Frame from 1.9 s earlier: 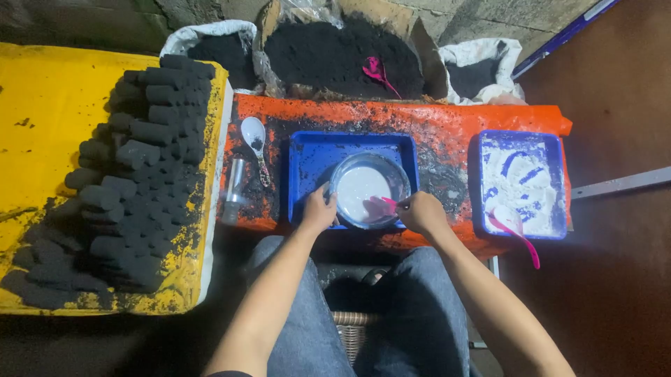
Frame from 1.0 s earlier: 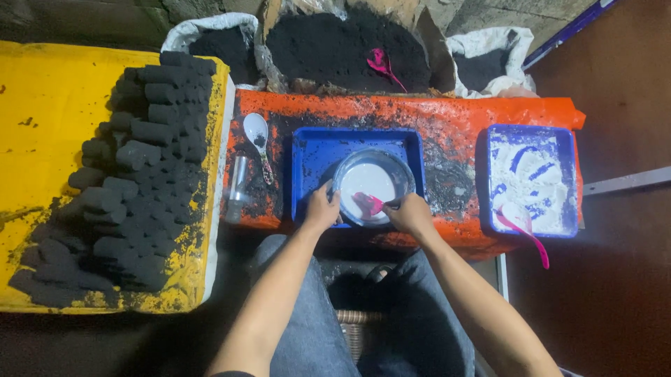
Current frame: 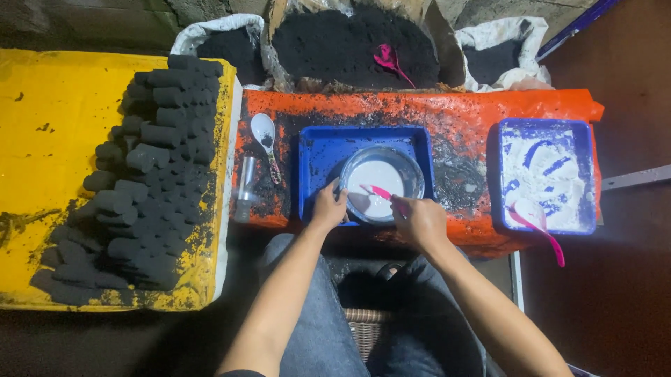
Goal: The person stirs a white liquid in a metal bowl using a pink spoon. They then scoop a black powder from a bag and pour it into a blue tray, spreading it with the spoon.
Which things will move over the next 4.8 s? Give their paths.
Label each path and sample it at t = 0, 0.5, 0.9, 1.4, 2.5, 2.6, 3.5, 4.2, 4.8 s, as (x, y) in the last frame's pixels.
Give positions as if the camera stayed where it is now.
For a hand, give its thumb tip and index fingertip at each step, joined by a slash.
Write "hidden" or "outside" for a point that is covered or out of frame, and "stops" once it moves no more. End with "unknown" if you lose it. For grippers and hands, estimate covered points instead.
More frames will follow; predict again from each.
pink plastic spoon: (383, 194) (368, 204) (369, 187) (387, 176) (375, 195) (376, 190) (400, 168) (374, 194) (406, 190)
right hand: (392, 205)/(392, 204) (379, 220)/(373, 210) (380, 205)/(372, 189) (399, 193)/(391, 180) (384, 209)/(382, 201) (387, 206)/(382, 197) (409, 184)/(409, 177) (387, 202)/(383, 198) (420, 206)/(416, 200)

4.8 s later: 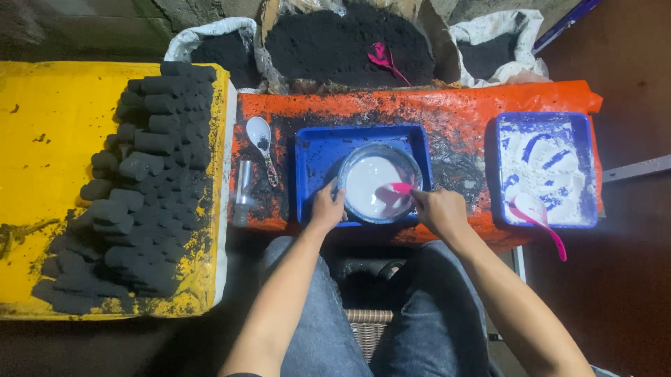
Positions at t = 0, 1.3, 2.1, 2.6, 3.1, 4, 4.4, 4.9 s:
pink plastic spoon: (404, 188) (381, 194) (395, 167) (378, 197) (387, 197) (373, 200) (401, 197) (387, 174)
right hand: (418, 205)/(414, 198) (396, 208)/(391, 202) (403, 182)/(405, 178) (392, 207)/(390, 204) (401, 212)/(400, 209) (387, 208)/(385, 204) (413, 211)/(412, 209) (394, 187)/(395, 187)

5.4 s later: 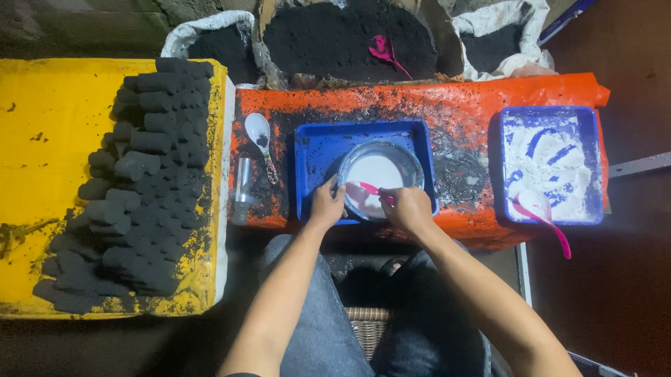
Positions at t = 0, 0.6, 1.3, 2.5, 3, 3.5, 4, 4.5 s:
pink plastic spoon: (372, 190) (404, 173) (373, 190) (402, 193) (401, 198) stops
left hand: (344, 185)/(338, 177) (346, 184)/(339, 178) (346, 185)/(340, 177) (342, 185)/(332, 170) (395, 228)/(391, 204) (389, 230)/(392, 208) (388, 237)/(389, 208) (386, 235)/(391, 207)
right hand: (383, 199)/(382, 194) (418, 188)/(415, 190) (383, 206)/(387, 205) (410, 202)/(409, 197) (410, 205)/(411, 206) stops

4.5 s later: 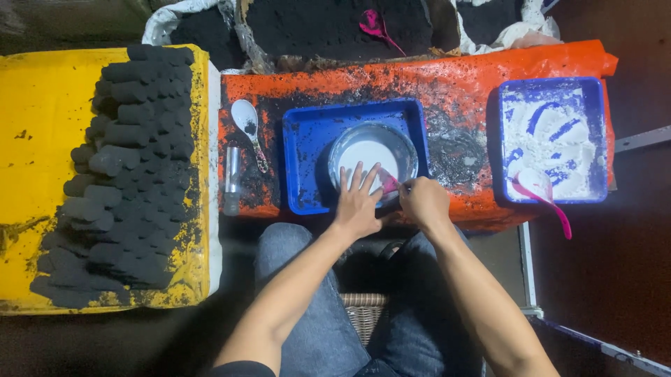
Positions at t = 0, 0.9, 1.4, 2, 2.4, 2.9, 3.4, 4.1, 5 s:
right hand: (399, 189)/(401, 192) (405, 190)/(401, 196) (402, 186)/(404, 191) (400, 182)/(404, 187) (403, 181)/(406, 186) (407, 182)/(408, 185) (413, 181)/(412, 181) (411, 187)/(408, 188) (408, 187)/(412, 189)

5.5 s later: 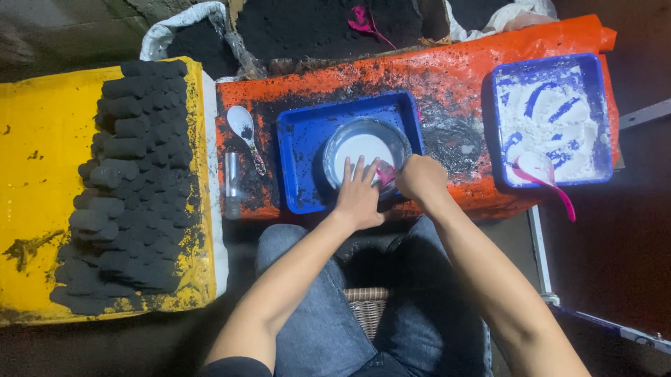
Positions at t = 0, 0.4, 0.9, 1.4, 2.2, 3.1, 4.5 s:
left hand: (382, 216)/(379, 184) (380, 211)/(382, 179) (383, 216)/(376, 187) (379, 211)/(377, 181) (382, 192)/(364, 173) (389, 208)/(381, 169) (388, 183)/(385, 175)

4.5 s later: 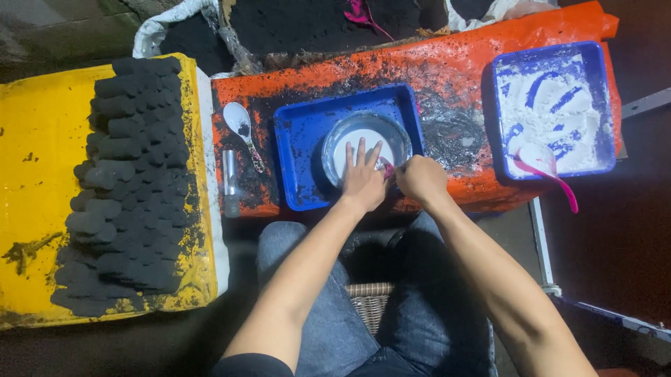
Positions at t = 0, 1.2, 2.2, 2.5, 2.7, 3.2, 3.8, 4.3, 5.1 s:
left hand: (387, 178)/(384, 170) (375, 192)/(381, 166) (369, 196)/(373, 166) (376, 203)/(381, 176) (372, 201)/(379, 176) (370, 200)/(373, 171) (386, 198)/(381, 171) (384, 200)/(379, 168) (379, 199)/(374, 163)
right hand: (399, 173)/(401, 181) (391, 175)/(397, 179) (391, 175)/(403, 180) (399, 174)/(407, 179) (397, 176)/(406, 181) (397, 174)/(409, 179) (409, 168)/(413, 171) stops

